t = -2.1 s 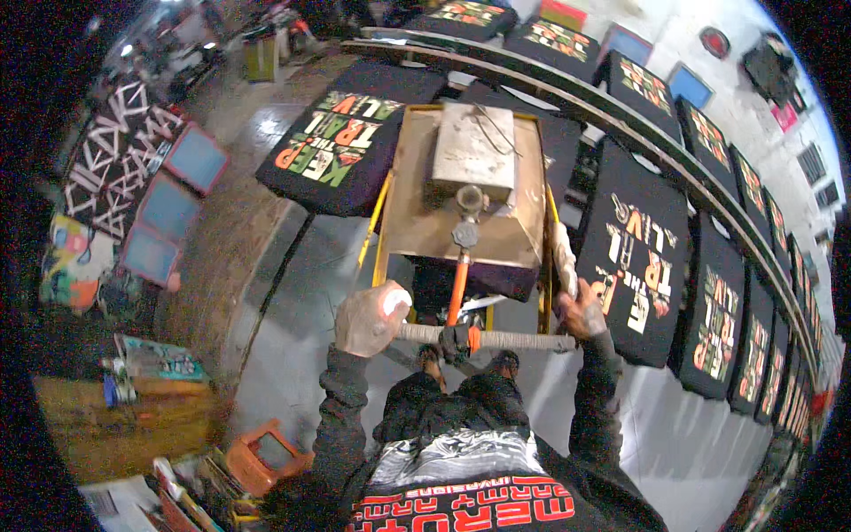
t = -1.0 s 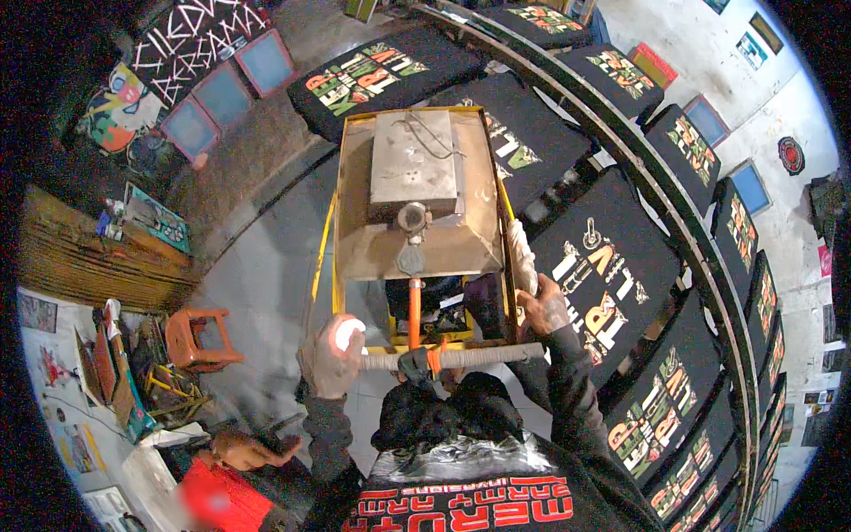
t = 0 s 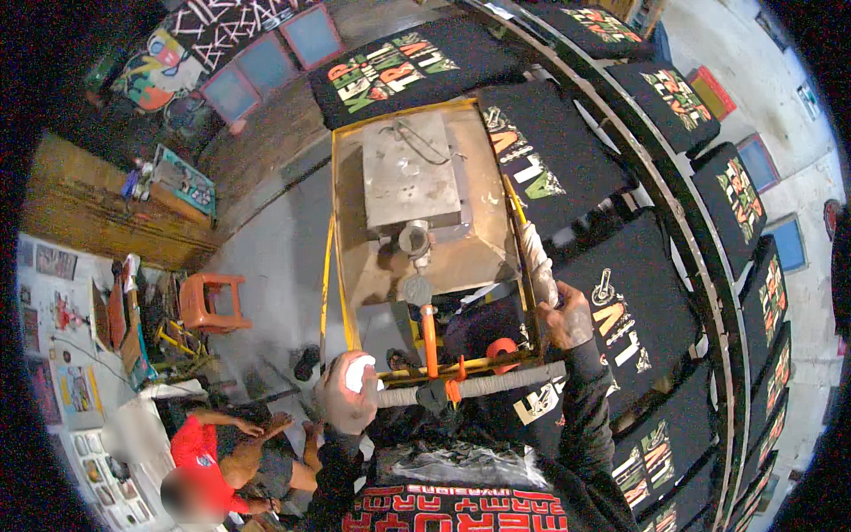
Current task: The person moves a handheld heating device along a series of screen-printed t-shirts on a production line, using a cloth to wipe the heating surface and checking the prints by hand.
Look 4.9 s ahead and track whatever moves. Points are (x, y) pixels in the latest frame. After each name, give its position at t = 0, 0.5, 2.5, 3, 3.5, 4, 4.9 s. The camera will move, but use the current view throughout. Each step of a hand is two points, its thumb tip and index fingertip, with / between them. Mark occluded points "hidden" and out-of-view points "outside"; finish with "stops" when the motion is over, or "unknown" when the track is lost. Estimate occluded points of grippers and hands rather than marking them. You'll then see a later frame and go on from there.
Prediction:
yellow-framed heating device: (418, 233) (424, 228) (429, 219) (404, 231) (363, 215) (326, 201) (314, 201)
crumpled white cloth: (358, 374) (362, 351) (369, 378) (316, 375) (255, 302) (223, 238) (214, 219)
left hand: (370, 370)/(364, 363) (372, 347)/(363, 337) (369, 371)/(361, 358) (318, 374)/(314, 359) (260, 302)/(258, 285) (227, 238)/(228, 224) (215, 218)/(220, 209)
right hand: (537, 307)/(546, 288) (549, 285)/(556, 268) (552, 317)/(571, 292) (491, 358)/(514, 332) (408, 356)/(441, 344) (350, 340)/(377, 327) (304, 336)/(323, 334)

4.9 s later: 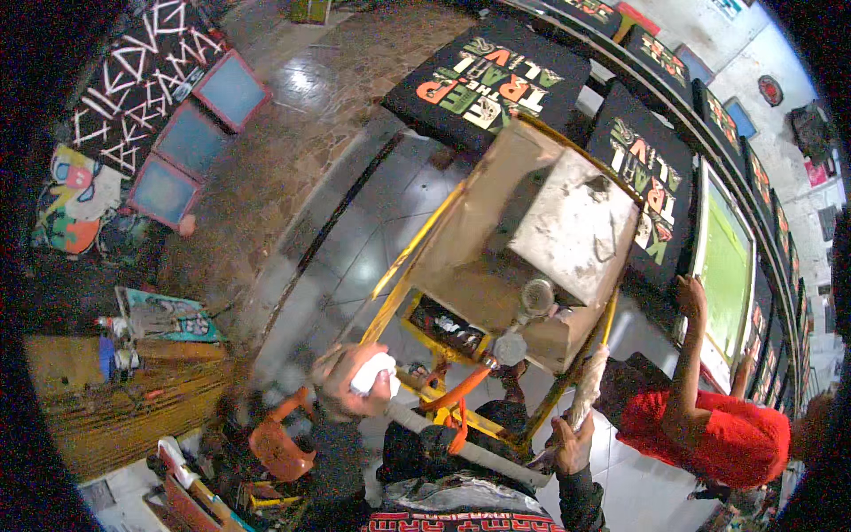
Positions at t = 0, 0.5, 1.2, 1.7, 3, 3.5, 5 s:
yellow-framed heating device: (529, 273) (475, 215) (499, 136) (513, 107) (532, 104) stops
crumpled white cloth: (374, 374) (358, 365) (440, 197) (471, 139) (508, 162) (498, 165) (511, 165)
left hand: (377, 373)/(373, 353) (367, 364)/(351, 335) (456, 197)/(441, 175) (483, 139)/(471, 125) (514, 166)/(505, 145) (503, 168)/(492, 146) (516, 167)/(502, 149)
right hand: (556, 423)/(575, 407) (576, 347)/(581, 335) (610, 238)/(610, 233) (607, 214)/(607, 212) (618, 199)/(621, 191) (613, 205)/(619, 194) (613, 194)/(618, 184)

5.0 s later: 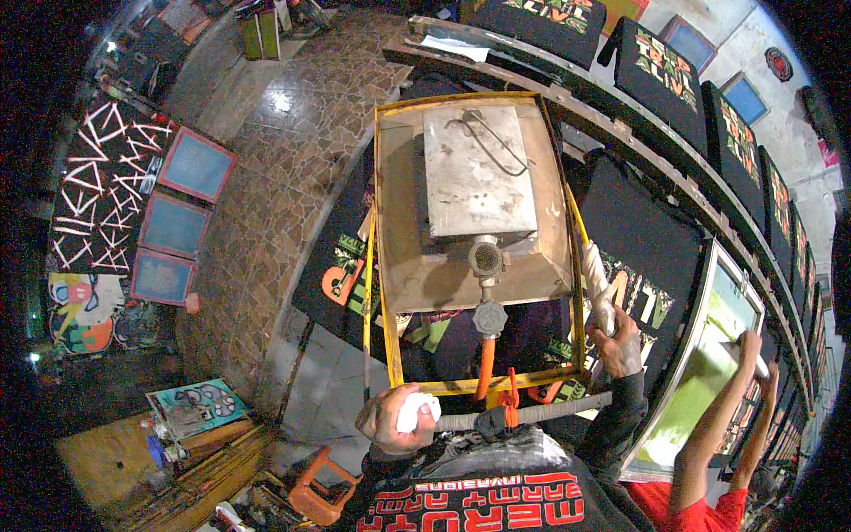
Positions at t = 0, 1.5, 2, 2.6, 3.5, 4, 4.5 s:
crumpled white cloth: (418, 411) (413, 411) (413, 410) (412, 412) (399, 392) (426, 251) (434, 240)
left hand: (427, 405)/(411, 385) (418, 406)/(406, 389) (418, 407)/(406, 390) (419, 406)/(407, 388) (396, 380)/(397, 368) (421, 262)/(410, 230) (425, 250)/(420, 229)

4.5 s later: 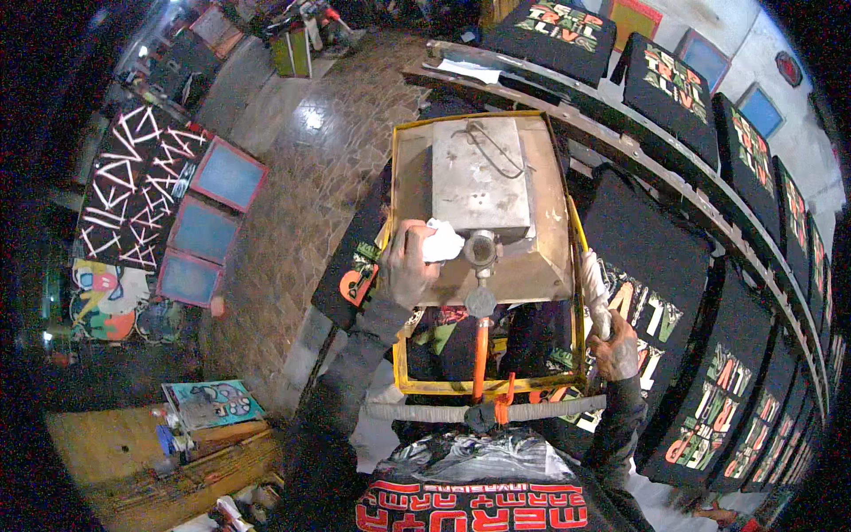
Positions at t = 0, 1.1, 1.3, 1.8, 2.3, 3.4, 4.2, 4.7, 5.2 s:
yellow-framed heating device: (481, 237) (479, 242) (479, 242) (451, 253) (449, 235) (453, 227) stops
crumpled white cloth: (441, 242) (412, 390) (424, 390) (432, 423) (460, 413) (480, 396) stops
left hand: (434, 252)/(428, 230) (420, 397)/(414, 380) (425, 400)/(423, 384) (439, 428)/(434, 411) (475, 420)/(457, 391) (492, 401)/(476, 373) stops
right hand: (596, 337)/(603, 324) (601, 324)/(610, 306) (603, 320)/(609, 301) (594, 304)/(596, 292) (603, 268)/(602, 253) (605, 241)/(602, 234) (608, 250)/(605, 236) stops

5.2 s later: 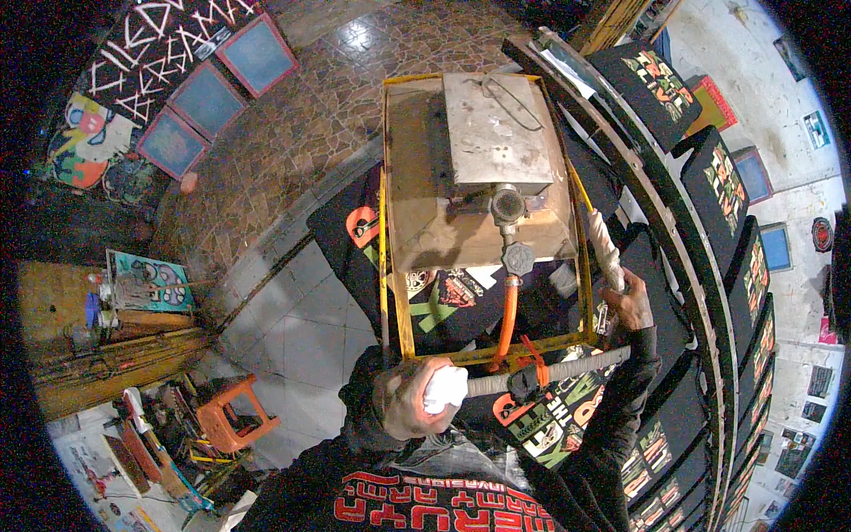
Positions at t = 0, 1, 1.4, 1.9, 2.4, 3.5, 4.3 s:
yellow-framed heating device: (480, 203) (488, 205) (496, 228) (479, 250) (458, 293) (387, 317) (388, 296)
crumpled white cloth: (445, 388) (457, 355) (431, 346) (375, 354) (313, 374) (354, 477) (352, 511)
left hand: (452, 397)/(446, 361) (462, 367)/(450, 336) (436, 359)/(422, 338) (382, 366)/(369, 343) (319, 383)/(311, 364) (363, 473)/(344, 467) (387, 477)/(370, 471)
right hand: (604, 291)/(606, 273) (614, 273)/(613, 257) (623, 282)/(621, 277) (577, 306)/(579, 299) (525, 367)/(529, 354) (524, 391)/(530, 371) (546, 252)/(554, 227)

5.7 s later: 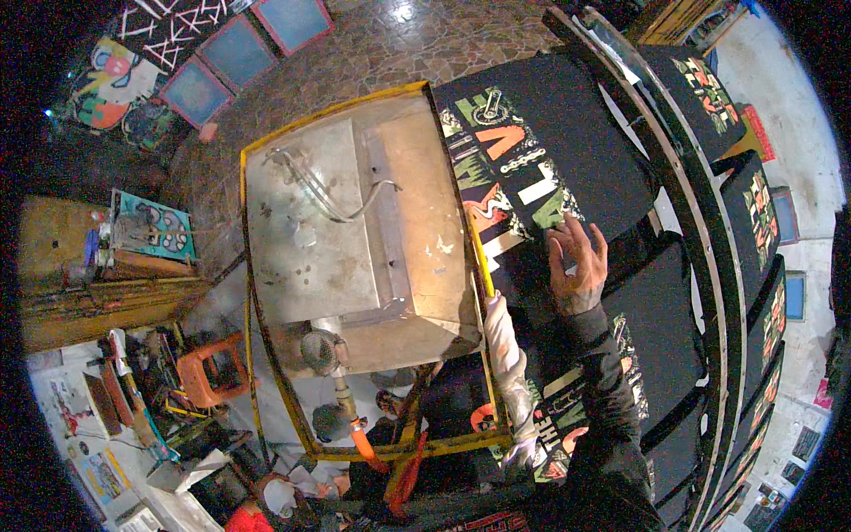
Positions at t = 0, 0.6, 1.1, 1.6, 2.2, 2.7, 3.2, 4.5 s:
yellow-framed heating device: (356, 266) (358, 265) (353, 272) (363, 271) (349, 284) (354, 291) (352, 291) (373, 277)
crumpled white cloth: (278, 497) (278, 494) (279, 504) (292, 491) (317, 465) (332, 457) (322, 465) (347, 466)
left hand: (350, 449)/(334, 439) (341, 455)/(328, 445) (338, 465)/(324, 457) (332, 462)/(319, 454) (318, 465)/(302, 449) (343, 470)/(314, 439) (331, 466)/(307, 445) (343, 450)/(360, 448)
right hand: (556, 243)/(563, 223) (497, 130)/(527, 96) (460, 105)/(506, 65) (522, 119)/(530, 111) (523, 418)/(542, 384) (501, 413)/(520, 390) (518, 398)/(540, 374) (518, 410)/(532, 380)

